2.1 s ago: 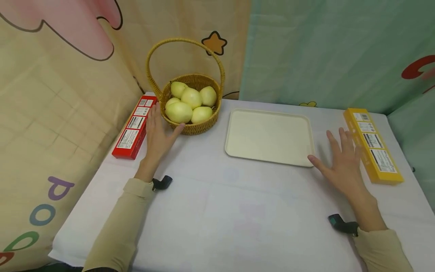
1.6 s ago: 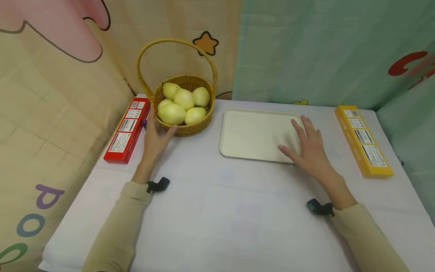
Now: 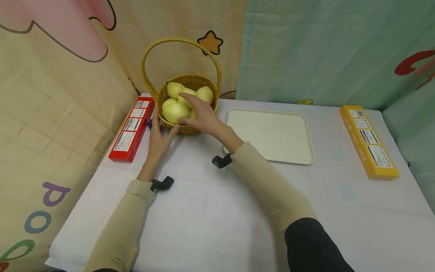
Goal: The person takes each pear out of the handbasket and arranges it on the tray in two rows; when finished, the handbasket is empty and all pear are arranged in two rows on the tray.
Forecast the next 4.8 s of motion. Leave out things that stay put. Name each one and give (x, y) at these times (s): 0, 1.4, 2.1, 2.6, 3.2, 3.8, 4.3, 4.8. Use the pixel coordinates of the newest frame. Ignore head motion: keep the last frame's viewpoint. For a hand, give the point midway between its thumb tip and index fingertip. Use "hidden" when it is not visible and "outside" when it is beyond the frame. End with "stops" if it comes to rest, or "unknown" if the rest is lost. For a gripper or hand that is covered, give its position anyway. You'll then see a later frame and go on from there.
pale yellow-green pear: (177, 113) (176, 111) (197, 113) (223, 110) (236, 114) stops
right hand: (176, 106) (171, 112) (193, 111) (222, 107) (235, 111) (239, 108) (239, 100) (238, 97)

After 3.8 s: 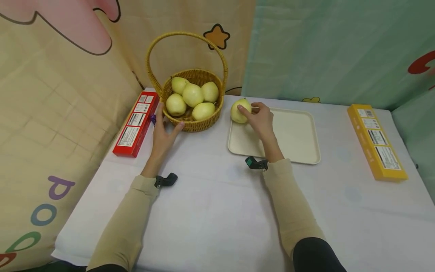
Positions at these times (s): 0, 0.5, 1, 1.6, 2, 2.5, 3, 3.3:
right hand: (245, 105) (245, 97) (245, 95) (247, 96) (230, 98) (196, 91) (190, 91) (190, 92)

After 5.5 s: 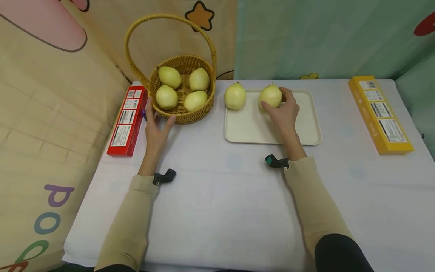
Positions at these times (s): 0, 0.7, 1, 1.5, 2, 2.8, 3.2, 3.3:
right hand: (270, 94) (272, 93) (269, 94) (271, 93) (270, 85) (201, 89) (170, 84) (166, 83)

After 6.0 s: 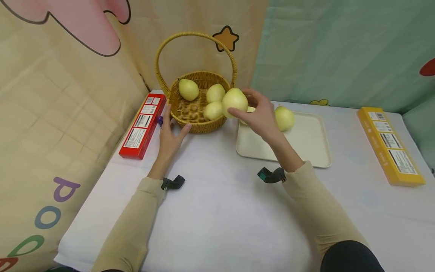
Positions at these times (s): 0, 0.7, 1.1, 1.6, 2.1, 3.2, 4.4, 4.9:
pale yellow-green pear: (235, 103) (280, 107) (307, 102) (317, 118) stops
right hand: (233, 100) (281, 102) (308, 98) (319, 111) (319, 112) (321, 94) (257, 104) (216, 99)

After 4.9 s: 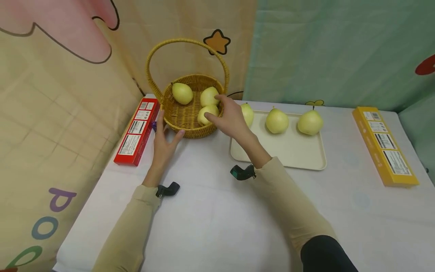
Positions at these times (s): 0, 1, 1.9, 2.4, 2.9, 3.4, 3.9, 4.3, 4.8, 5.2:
pale yellow-green pear: (207, 115) (203, 114) (190, 115) (187, 113) (184, 113) (179, 116) (191, 107) (223, 121) (246, 146) (243, 146)
right hand: (209, 104) (200, 113) (192, 110) (182, 111) (181, 111) (176, 112) (189, 104) (224, 117) (246, 143) (243, 145)

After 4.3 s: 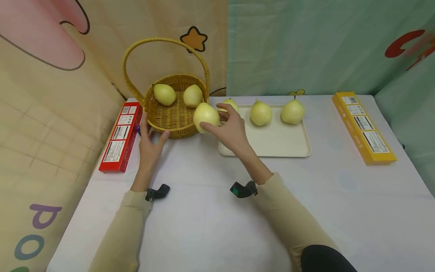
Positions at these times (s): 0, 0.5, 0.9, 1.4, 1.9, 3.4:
pale yellow-green pear: (206, 118) (232, 141) (229, 142) (226, 143) (226, 142) hidden
right hand: (206, 114) (231, 138) (228, 141) (233, 135) (232, 125) (183, 86)

